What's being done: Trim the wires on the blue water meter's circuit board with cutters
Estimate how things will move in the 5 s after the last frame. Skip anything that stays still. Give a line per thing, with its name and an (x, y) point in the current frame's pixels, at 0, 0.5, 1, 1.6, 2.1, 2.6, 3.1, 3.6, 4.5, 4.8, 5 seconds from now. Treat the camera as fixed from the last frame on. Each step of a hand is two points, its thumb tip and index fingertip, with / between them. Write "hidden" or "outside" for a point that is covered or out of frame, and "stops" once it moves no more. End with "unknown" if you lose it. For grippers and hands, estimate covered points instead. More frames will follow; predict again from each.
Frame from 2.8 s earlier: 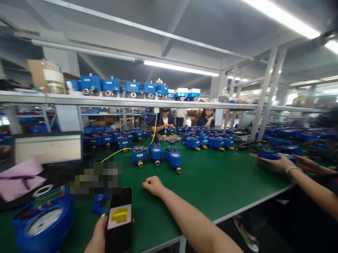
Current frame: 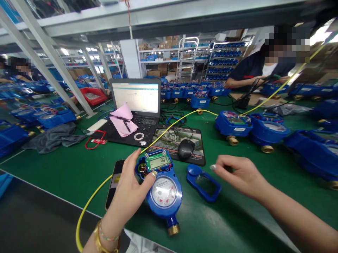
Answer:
green LCD circuit board in blue holder: (158, 162) (161, 168) (169, 173) (171, 171) (172, 171) (173, 171) (177, 171) (176, 172) (175, 171) (177, 171) (174, 176)
left hand: (151, 171)/(139, 151) (157, 180)/(151, 161) (169, 183)/(175, 184) (172, 180)/(178, 183) (176, 180)/(179, 185) (175, 178)/(178, 184) (178, 178)/(181, 182) (177, 178)/(184, 184) (178, 178)/(177, 182) (177, 178)/(178, 183) (172, 179)/(175, 166)
right hand: (213, 166)/(224, 177) (183, 175)/(178, 163) (184, 183)/(175, 165) (186, 182)/(175, 167) (186, 185)/(175, 167) (185, 181)/(175, 166) (186, 177)/(176, 165) (184, 182)/(172, 165) (181, 183)/(171, 165) (177, 149)/(174, 144) (165, 120)/(166, 119)

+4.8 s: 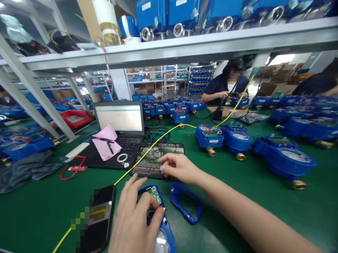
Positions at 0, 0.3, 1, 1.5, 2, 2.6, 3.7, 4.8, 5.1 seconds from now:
blue-handled wire cutters: hidden hidden (159, 118) (211, 176) (210, 177) (210, 177) (211, 177) (205, 196) (211, 189)
green LCD circuit board in blue holder: (151, 197) (148, 203) (150, 199) (149, 202) (145, 207) (142, 200) (150, 199) (152, 200) (153, 200)
left hand: (154, 204)/(155, 210) (149, 206)/(152, 190) (153, 207)/(151, 206) (152, 217)/(155, 220) (143, 217)/(137, 185) (143, 211)/(137, 180) (152, 203)/(151, 211) (155, 202)/(157, 207) (155, 200)/(157, 207)
right hand: (158, 170)/(156, 164) (148, 140)/(150, 138) (159, 120)/(161, 122) (215, 185)/(217, 184) (160, 211)/(160, 218) (157, 196)/(157, 204) (214, 186)/(212, 171) (204, 196)/(206, 203) (218, 187)/(228, 210)

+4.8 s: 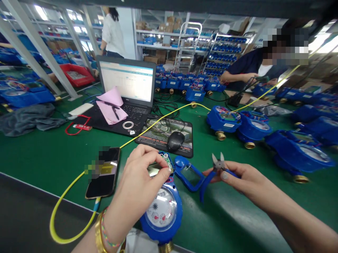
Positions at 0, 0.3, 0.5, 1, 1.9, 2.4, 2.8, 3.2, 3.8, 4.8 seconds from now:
blue-handled wire cutters: (218, 172) (233, 166) (233, 177) (211, 176) (199, 167) (185, 162) (191, 163) (193, 155) (189, 158) (193, 153)
left hand: (164, 168)/(166, 172) (163, 166)/(166, 173) (162, 167)/(164, 173) (162, 166)/(164, 173) (162, 165)/(163, 172) (162, 169)/(164, 159) (159, 169)/(160, 156) (162, 169)/(162, 156) (162, 169)/(158, 153) (163, 170)/(160, 152)
right hand: (214, 172)/(210, 178) (239, 167)/(240, 188) (241, 178)/(213, 181) (216, 177)/(208, 169) (204, 168)/(200, 162) (174, 170)/(175, 169) (178, 177)/(177, 174) (176, 167)/(174, 165) (178, 171)/(178, 164) (175, 170)/(177, 162)

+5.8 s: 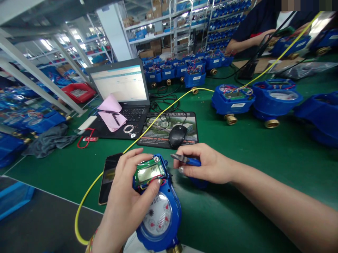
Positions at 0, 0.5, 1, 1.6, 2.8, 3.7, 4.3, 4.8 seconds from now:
blue-handled wire cutters: (186, 160) (192, 161) (197, 178) (190, 179) (186, 174) (183, 175) (184, 172) (185, 173)
green LCD circuit board in blue holder: (150, 172) (151, 173) (146, 180) (149, 195) (152, 197) stops
left hand: (152, 176)/(151, 159) (153, 178)/(144, 147) (150, 179)/(140, 150) (149, 206)/(138, 162) (160, 211)/(149, 164) (164, 206)/(154, 169) stops
right hand: (181, 172)/(176, 171) (194, 158)/(187, 158) (201, 181)/(191, 178) (198, 186)/(191, 181) (194, 179)/(189, 174) (187, 180)/(186, 179) (190, 177)/(186, 172) (192, 177)/(188, 172)

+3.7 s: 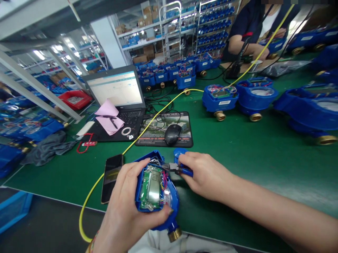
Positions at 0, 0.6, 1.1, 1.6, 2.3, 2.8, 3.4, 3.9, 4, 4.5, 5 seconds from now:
blue-handled wire cutters: (178, 169) (179, 166) (179, 166) (179, 167) (180, 162) (178, 165) (178, 167) (181, 155) (180, 163) stops
right hand: (182, 172)/(181, 172) (185, 169)/(181, 165) (186, 169)/(182, 165) (184, 170)/(180, 166) (178, 167)/(182, 172) (186, 169)/(182, 164) (183, 170)/(180, 166) (175, 164)/(181, 172) (178, 166)/(178, 167) (184, 169)/(181, 163) (184, 170)/(181, 165)

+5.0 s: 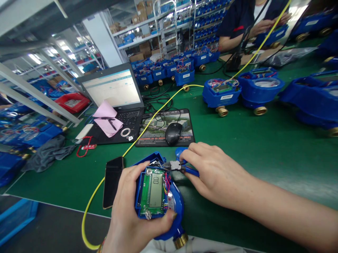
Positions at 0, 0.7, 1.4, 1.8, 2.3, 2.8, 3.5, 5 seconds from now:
blue-handled wire cutters: (182, 167) (180, 168) (185, 159) (183, 166) (189, 164) (181, 196) (201, 183) (180, 190)
green LCD circuit board in blue holder: (153, 193) (152, 192) (153, 192) (154, 191) (150, 198) (152, 200) (154, 204) (152, 214)
left hand: (165, 197)/(150, 165) (165, 197)/(150, 166) (165, 197)/(148, 166) (165, 196)/(150, 164) (154, 201)/(135, 174) unknown
right hand: (188, 171)/(183, 167) (185, 171)/(181, 167) (188, 163)/(183, 159) (191, 169)/(185, 164) (180, 174)/(181, 179) (172, 215)/(160, 217) (196, 187)/(200, 214) (183, 198)/(193, 214)

